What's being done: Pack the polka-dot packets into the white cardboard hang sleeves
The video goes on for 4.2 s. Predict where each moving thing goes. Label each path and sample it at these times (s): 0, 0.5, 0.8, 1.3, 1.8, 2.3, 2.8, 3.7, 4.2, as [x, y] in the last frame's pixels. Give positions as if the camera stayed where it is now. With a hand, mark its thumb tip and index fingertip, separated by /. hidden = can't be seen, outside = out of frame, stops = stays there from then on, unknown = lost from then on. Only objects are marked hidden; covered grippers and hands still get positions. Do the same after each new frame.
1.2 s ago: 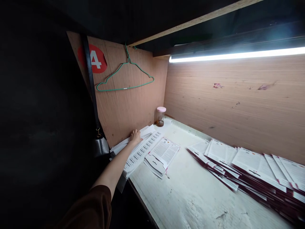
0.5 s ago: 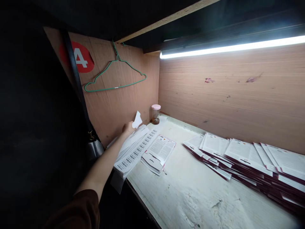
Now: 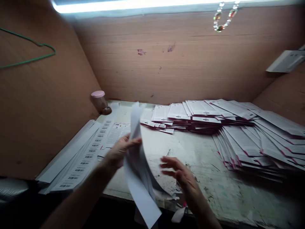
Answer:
bunch of white paper strips: [139, 165] [158, 189] [164, 180] [161, 178] [155, 175] [142, 175] [135, 173] [141, 172] [133, 167]
white paper strip: hidden hidden hidden hidden hidden hidden [158, 166] [162, 174] [162, 174]
white paper strip: hidden hidden hidden hidden hidden hidden hidden [154, 166] [148, 160]
left hand: [140, 139]/[139, 136] [163, 165]/[166, 161] [165, 162]/[171, 163] [166, 163]/[167, 163] [161, 159]/[161, 160] [149, 158]/[149, 156] [141, 155]/[141, 154] [146, 153]/[145, 150] [136, 147]/[131, 139]
right hand: [173, 167]/[163, 159] [166, 167]/[163, 168] [167, 169]/[171, 175] [197, 163]/[205, 164] [180, 157]/[184, 161] [166, 154]/[167, 155] [156, 151]/[159, 151] [156, 153]/[158, 156] [141, 163]/[141, 149]

